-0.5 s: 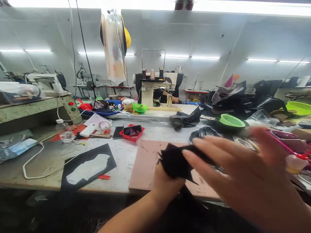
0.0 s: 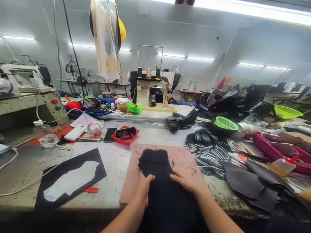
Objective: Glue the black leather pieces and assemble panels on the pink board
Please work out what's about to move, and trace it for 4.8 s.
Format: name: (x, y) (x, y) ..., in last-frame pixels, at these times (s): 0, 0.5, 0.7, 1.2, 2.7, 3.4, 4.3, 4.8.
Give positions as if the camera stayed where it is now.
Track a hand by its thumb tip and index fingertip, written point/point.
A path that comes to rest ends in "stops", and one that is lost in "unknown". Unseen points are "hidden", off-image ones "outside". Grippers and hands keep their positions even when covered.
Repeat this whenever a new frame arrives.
stack of black leather pieces: (163, 188) (180, 162) (181, 168) (163, 171) (150, 161) (154, 161) (156, 153) (156, 153)
black leather panel: hidden hidden hidden hidden (181, 172) (184, 168) (194, 166) hidden
left hand: (155, 173)/(148, 164) (170, 150)/(160, 142) (173, 154)/(162, 146) (155, 154)/(148, 145) (166, 201)/(171, 175) (160, 175)/(161, 170) (176, 140)/(177, 139) (180, 145)/(178, 143)
right hand: (169, 175)/(167, 170) (183, 154)/(179, 150) (188, 158)/(186, 160) (177, 181)/(175, 170) (193, 175)/(192, 165) (193, 173)/(189, 169) (196, 180)/(193, 178) (201, 180)/(198, 180)

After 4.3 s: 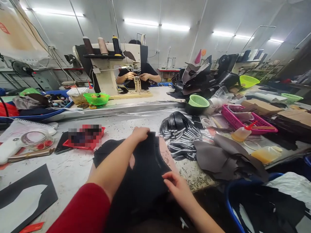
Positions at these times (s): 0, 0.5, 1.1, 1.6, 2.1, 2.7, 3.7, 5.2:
stack of black leather pieces: (113, 175) (113, 175) (113, 175) (113, 175) (113, 175) (106, 195) (113, 162) (113, 162)
black leather panel: (146, 175) (152, 171) (155, 170) (156, 171) (154, 174) (156, 166) (156, 166) hidden
black leather panel: hidden hidden hidden hidden hidden hidden (139, 176) (150, 174)
left hand: (146, 137)/(147, 134) (152, 140)/(151, 137) (151, 174)/(153, 158) (157, 175)/(154, 158) (147, 162)/(148, 153) (117, 151)/(119, 146) (142, 134)/(144, 131) (152, 140)/(150, 137)
right hand: (164, 182)/(161, 180) (170, 178)/(168, 178) (176, 181)/(178, 182) (176, 178)/(178, 179) (177, 176)/(176, 177) (127, 208)/(126, 195) (157, 183)/(162, 193) (174, 180)/(177, 184)

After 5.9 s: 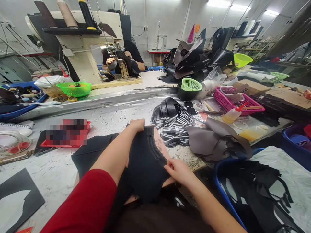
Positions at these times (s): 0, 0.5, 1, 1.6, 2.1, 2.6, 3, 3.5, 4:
stack of black leather pieces: (93, 157) (93, 157) (93, 157) (90, 204) (86, 198) (79, 205) (83, 201) (82, 198) (77, 201)
left hand: (145, 128)/(143, 125) (150, 169)/(150, 157) (148, 187)/(151, 160) (101, 150)/(103, 143) (102, 148)/(104, 141) (99, 147)/(98, 142) (100, 145)/(99, 142) (99, 146)/(100, 141) (95, 143)/(95, 140)
right hand: (166, 167)/(169, 171) (172, 164)/(173, 169) (171, 169)/(173, 171) (134, 189)/(133, 185) (116, 201)/(116, 190) (110, 202)/(110, 196) (120, 193)/(121, 188) (119, 194)/(121, 190) (116, 200)/(118, 195)

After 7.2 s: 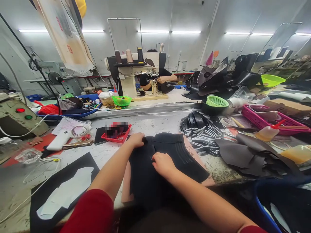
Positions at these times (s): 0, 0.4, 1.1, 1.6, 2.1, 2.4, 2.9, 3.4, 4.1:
stack of black leather pieces: (145, 173) (145, 171) (137, 177) (138, 179) (138, 180) (139, 180) (138, 179) (125, 160) (125, 160)
black leather panel: hidden hidden hidden hidden hidden hidden hidden (143, 168) (175, 160)
left hand: (145, 142)/(143, 139) (145, 142)/(144, 138) (124, 148)/(124, 146) (132, 150)/(131, 148) (130, 146)/(129, 146) (132, 149)/(132, 147) (130, 150)/(128, 147) unknown
right hand: (154, 162)/(152, 162) (157, 161)/(156, 158) (145, 181)/(147, 178) (151, 187)/(155, 190) (152, 183)/(155, 185) (153, 187)/(156, 188) (154, 188)/(152, 175) (159, 187)/(165, 182) (189, 170)/(196, 177)

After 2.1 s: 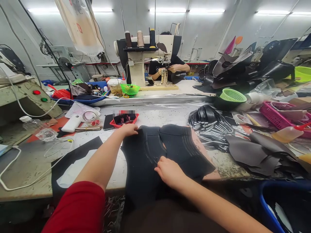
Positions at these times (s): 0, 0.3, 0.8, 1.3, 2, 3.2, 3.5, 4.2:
stack of black leather pieces: (142, 165) (143, 165) (142, 164) (131, 146) (131, 146) (142, 162) (141, 162) (157, 145)
black leather panel: hidden hidden hidden (153, 152) (182, 149) (180, 148) stops
right hand: (156, 169)/(159, 170) (157, 172)/(160, 173) (158, 173)/(157, 161) (164, 173)/(171, 169) (193, 161)/(200, 168) (167, 157)/(164, 155) (155, 164)/(153, 160) (158, 172)/(151, 171)

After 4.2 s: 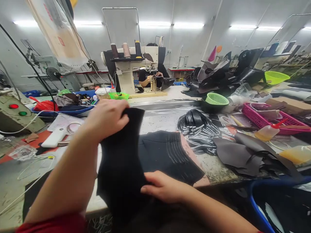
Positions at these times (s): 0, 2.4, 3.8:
stack of black leather pieces: (142, 159) (134, 166) (114, 189)
black leather panel: (122, 165) (159, 165) (165, 165)
left hand: (126, 117)/(128, 112) (136, 138)/(134, 137) (117, 151)/(122, 145)
right hand: (141, 189)/(135, 189) (161, 162)/(157, 155) (127, 195)/(130, 187)

